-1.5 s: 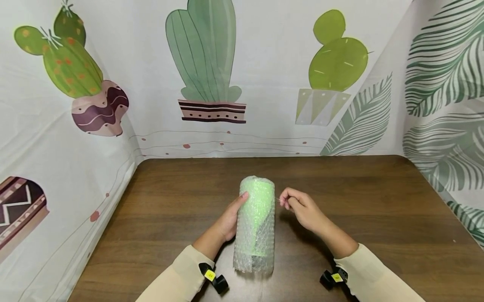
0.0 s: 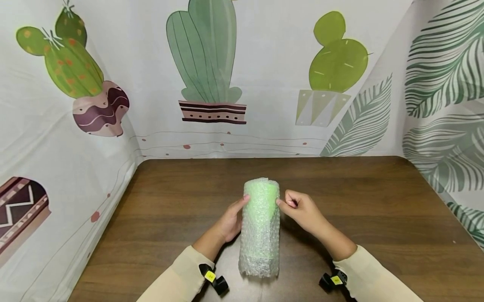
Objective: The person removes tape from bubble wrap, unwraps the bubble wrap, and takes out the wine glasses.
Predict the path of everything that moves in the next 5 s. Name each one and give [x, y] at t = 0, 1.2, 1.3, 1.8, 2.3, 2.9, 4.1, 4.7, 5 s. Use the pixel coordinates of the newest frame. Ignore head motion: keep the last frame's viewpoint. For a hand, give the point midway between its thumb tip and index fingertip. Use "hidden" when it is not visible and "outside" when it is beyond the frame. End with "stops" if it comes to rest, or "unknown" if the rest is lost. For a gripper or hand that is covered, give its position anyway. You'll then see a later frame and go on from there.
right hand: [288, 205] [291, 203] [290, 204] [292, 205] [290, 199] [290, 193] [281, 199] [280, 201] [285, 199]

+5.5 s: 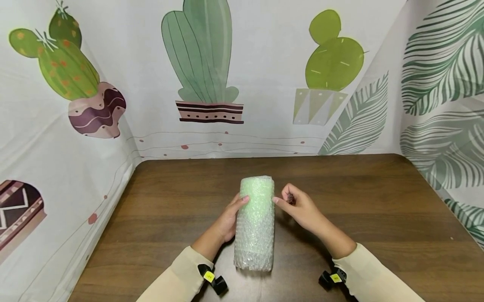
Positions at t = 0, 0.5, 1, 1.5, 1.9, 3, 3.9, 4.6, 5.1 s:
clear bubble wrap sheet: [255, 224] [256, 226] [257, 226] [258, 227] [261, 230] [273, 220] [272, 226] stops
green plastic wine glass: [256, 211] [258, 213] [258, 214] [259, 214] [261, 216] [268, 212] [266, 215] stops
left hand: [251, 194] [253, 195] [253, 196] [249, 192] [253, 190] [253, 184] [259, 186] stops
right hand: [282, 201] [284, 202] [284, 202] [284, 202] [284, 203] [278, 202] [271, 213] stops

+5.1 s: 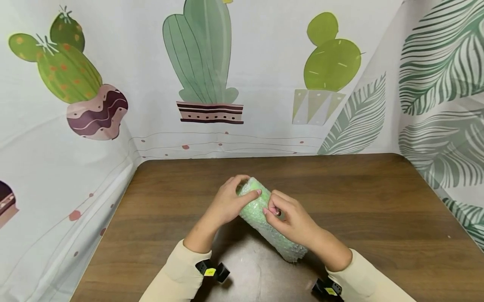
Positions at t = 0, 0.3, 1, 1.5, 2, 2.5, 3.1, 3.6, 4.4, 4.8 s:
clear bubble wrap sheet: [270, 223] [269, 223] [267, 217] [267, 216] [266, 215] [265, 214] stops
green plastic wine glass: [265, 214] [264, 214] [264, 209] [263, 207] [263, 207] [263, 206] stops
left hand: [257, 185] [257, 185] [252, 182] [252, 182] [254, 181] [252, 180] [248, 178] stops
right hand: [272, 214] [274, 215] [274, 203] [278, 203] [278, 207] [269, 206] [271, 202] [285, 206] [275, 194] [275, 189]

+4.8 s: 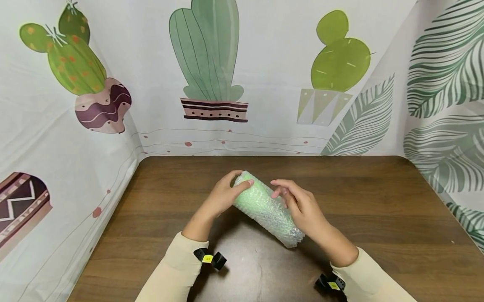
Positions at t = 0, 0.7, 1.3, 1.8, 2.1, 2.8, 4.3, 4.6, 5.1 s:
clear bubble wrap sheet: [268, 210] [267, 210] [266, 209] [266, 215] [264, 216] [267, 218] [262, 219] stops
left hand: [251, 177] [250, 176] [248, 176] [246, 177] [244, 179] [260, 185] [253, 185] [254, 187] [248, 186]
right hand: [279, 188] [279, 188] [276, 193] [268, 205] [261, 214] [262, 212] [254, 196] stops

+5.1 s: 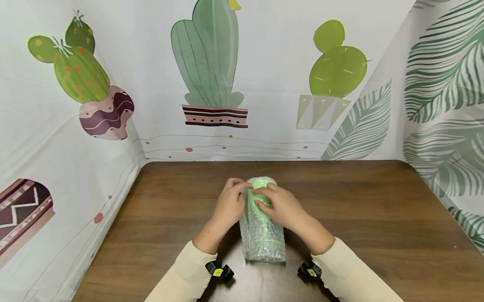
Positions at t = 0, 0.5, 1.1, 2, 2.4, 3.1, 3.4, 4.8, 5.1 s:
clear bubble wrap sheet: [262, 223] [262, 223] [262, 223] [264, 222] [265, 220] [263, 216] [262, 214] stops
green plastic wine glass: [263, 212] [266, 212] [269, 212] [273, 212] [274, 212] [275, 211] [277, 210] [282, 208] [284, 207]
left hand: [249, 190] [246, 194] [245, 195] [242, 195] [241, 195] [239, 192] [238, 191] [232, 189] [231, 188]
right hand: [256, 199] [257, 199] [262, 198] [265, 196] [265, 196] [267, 193] [267, 194] [272, 194] [276, 193]

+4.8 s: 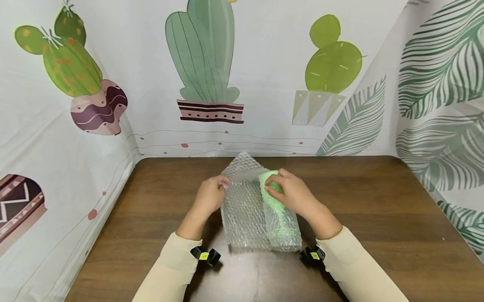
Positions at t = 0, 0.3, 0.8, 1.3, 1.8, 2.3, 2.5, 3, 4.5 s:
green plastic wine glass: [278, 203] [280, 203] [279, 202] [280, 200] [282, 200] [281, 199] [281, 199] [282, 197] [289, 195]
left hand: [228, 185] [227, 184] [224, 183] [220, 181] [219, 181] [216, 180] [215, 180] [211, 179] [210, 180]
right hand: [268, 189] [271, 188] [272, 185] [271, 185] [273, 186] [272, 184] stops

